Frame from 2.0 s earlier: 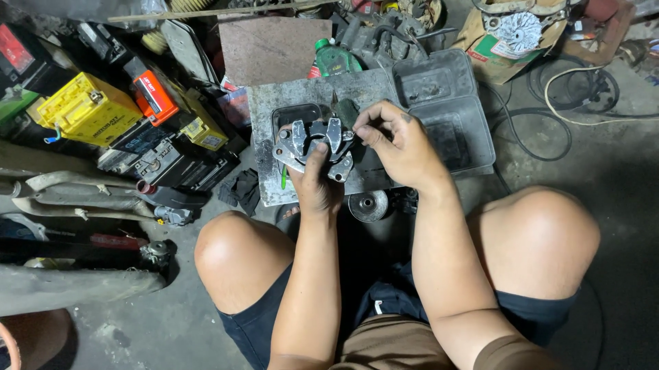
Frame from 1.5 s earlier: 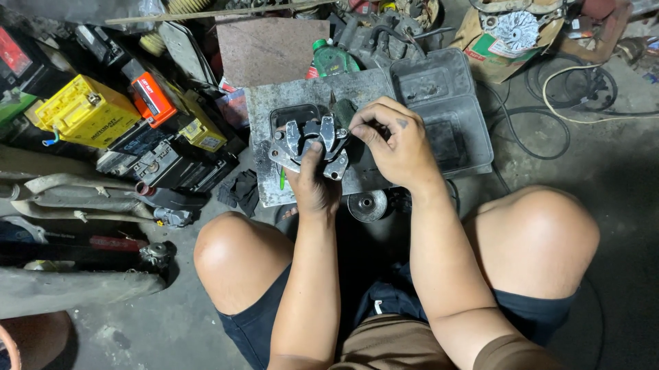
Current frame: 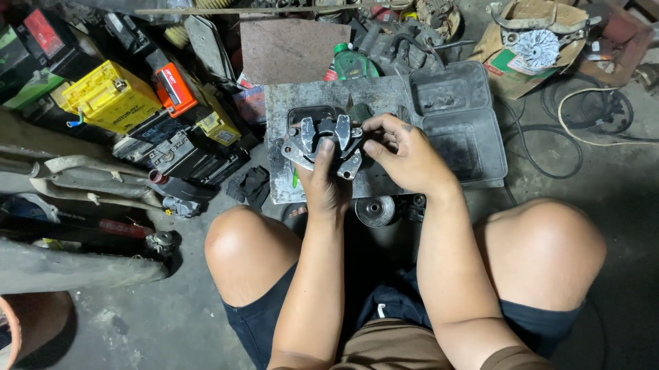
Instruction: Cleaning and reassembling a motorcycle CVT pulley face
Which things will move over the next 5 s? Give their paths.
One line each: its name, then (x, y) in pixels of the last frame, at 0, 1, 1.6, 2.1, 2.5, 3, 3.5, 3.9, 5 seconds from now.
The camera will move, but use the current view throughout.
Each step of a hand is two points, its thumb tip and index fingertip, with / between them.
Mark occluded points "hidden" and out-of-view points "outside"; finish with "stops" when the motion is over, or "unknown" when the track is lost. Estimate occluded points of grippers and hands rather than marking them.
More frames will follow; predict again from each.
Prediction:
metal clutch holder assembly with jaws: (323, 143) (322, 144) (329, 142) (345, 140) (348, 139) (344, 134) (331, 138) (325, 138) (348, 132)
left hand: (334, 138)/(307, 123) (336, 132)/(304, 121) (340, 134)/(315, 123) (299, 146)/(324, 120) (303, 141)/(321, 118) (288, 138)/(318, 114) (277, 140)/(301, 117) (325, 134)/(303, 120) (295, 138)/(323, 113)
right hand: (365, 144)/(359, 132) (365, 140)/(358, 132) (383, 118)/(367, 99) (383, 121)/(376, 89) (417, 106)/(380, 90) (342, 188)/(356, 101) (329, 188)/(338, 107) (326, 187)/(332, 107) (342, 176)/(360, 100)

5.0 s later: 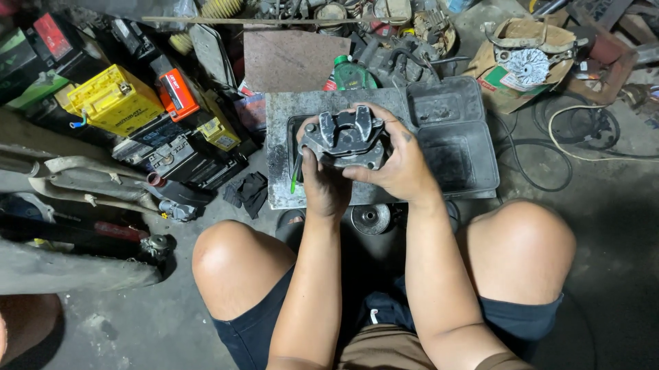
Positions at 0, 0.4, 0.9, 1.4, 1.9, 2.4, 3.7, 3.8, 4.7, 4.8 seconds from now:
metal clutch holder assembly with jaws: (345, 137) (362, 133) (368, 134) (369, 134) (365, 132) (350, 141) (341, 152) (341, 152) (333, 148) (332, 148)
left hand: (292, 142)/(320, 119) (311, 148)/(329, 109) (301, 149)/(338, 108) (301, 150)/(340, 108) (327, 140)/(335, 113) (347, 145)/(324, 123) (348, 147)/(316, 129) (349, 148)/(317, 130) (340, 142)/(310, 128) (340, 140)/(309, 126)
right hand: (338, 179)/(357, 106) (365, 160)/(378, 111) (374, 155)/(382, 118) (374, 154)/(381, 118) (360, 162)/(382, 111) (344, 181)/(366, 112) (374, 135)/(369, 135) (374, 136)/(370, 136) (371, 126)/(359, 124) (373, 124)/(359, 124)

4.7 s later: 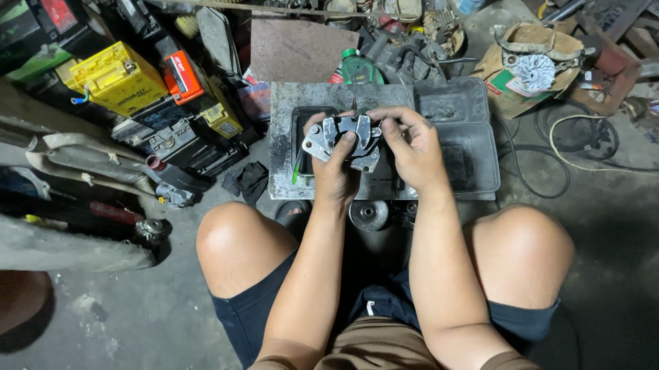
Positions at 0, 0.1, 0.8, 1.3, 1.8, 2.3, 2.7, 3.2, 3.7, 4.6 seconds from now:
right hand: (385, 120)/(372, 118) (387, 118)/(371, 117) (386, 113)/(370, 116) (385, 113)/(370, 116) (395, 110)/(376, 113) (383, 126)/(379, 126) (390, 126)/(386, 133) (391, 123)/(385, 134) (418, 113)/(404, 115) (395, 127)/(384, 124)

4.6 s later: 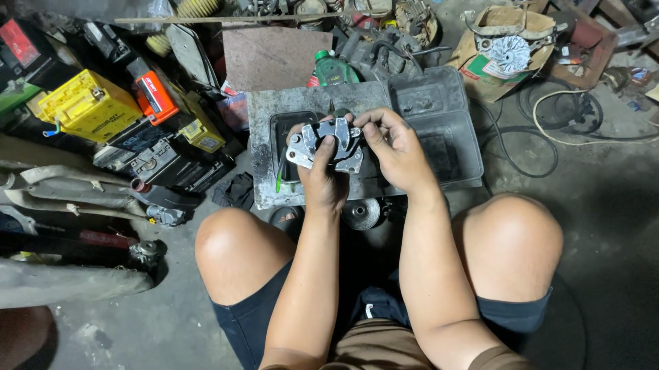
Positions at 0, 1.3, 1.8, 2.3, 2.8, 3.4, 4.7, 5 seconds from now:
metal clutch holder assembly with jaws: (325, 144) (348, 138) (356, 143) (346, 140) (345, 125) (338, 76) (341, 75) (359, 83)
left hand: (329, 137)/(303, 128) (307, 132)/(317, 122) (330, 134)/(337, 124) (313, 138)/(326, 124) (311, 134)/(301, 108) (337, 136)/(342, 125) (370, 144)/(373, 136) (335, 142)/(341, 138)
right hand: (365, 125)/(356, 123) (354, 146)/(366, 112) (353, 174)/(363, 123) (343, 174)/(351, 120) (344, 144)/(355, 108) (346, 99)/(351, 60) (350, 97)/(353, 55) (332, 123)/(339, 130)

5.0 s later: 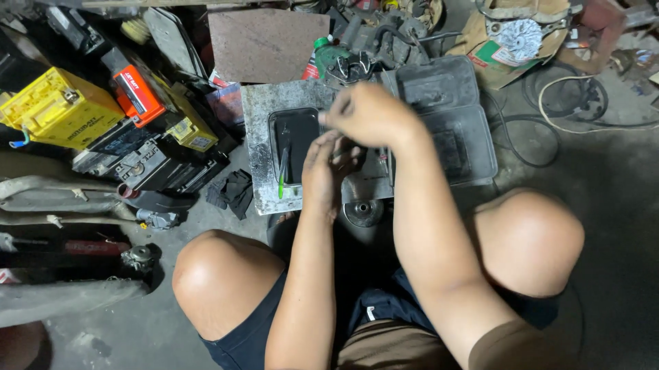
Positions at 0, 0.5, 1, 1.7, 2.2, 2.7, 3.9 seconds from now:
steel CVT pulley assembly: (362, 210) (362, 210) (353, 209) (350, 222) (360, 210) (383, 158) (367, 165)
left hand: (331, 140)/(337, 134) (386, 180)/(386, 174) (368, 162)/(367, 157) (353, 153)/(351, 149) (324, 136)/(325, 132) (380, 196)/(351, 110) (379, 206)/(352, 126)
right hand: (328, 121)/(336, 126) (342, 214)/(349, 218) (348, 232)/(353, 196) (347, 239)/(345, 201) (353, 235)/(359, 173) (380, 212)/(388, 110) (377, 232)/(367, 113)

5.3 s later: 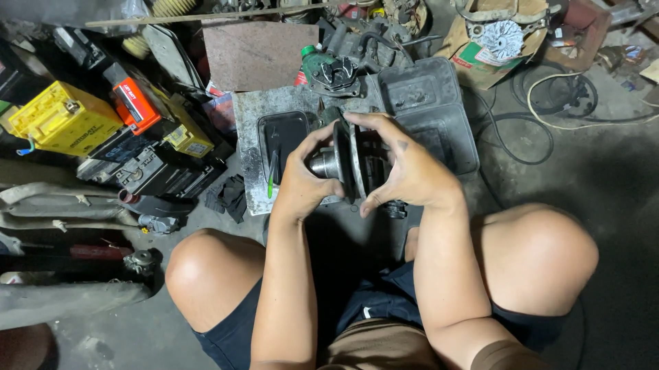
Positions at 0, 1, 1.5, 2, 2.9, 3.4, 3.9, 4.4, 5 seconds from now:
steel CVT pulley assembly: (348, 162) (344, 162) (328, 159) (326, 140) (312, 109) (275, 118) (291, 130) (322, 156) (324, 156)
left hand: (354, 200)/(340, 125) (353, 194)/(325, 120) (333, 190)/(302, 121) (238, 163)/(276, 102) (314, 171)/(280, 104) (245, 158)/(266, 97) (298, 154)/(252, 95) (334, 181)/(305, 107) (338, 180)/(313, 110)
right hand: (353, 222)/(346, 117) (350, 213)/(347, 116) (336, 212)/(328, 116) (345, 182)/(330, 81) (327, 152)/(341, 98) (279, 185)/(312, 90) (332, 190)/(351, 70) (331, 212)/(314, 113) (328, 208)/(319, 115)

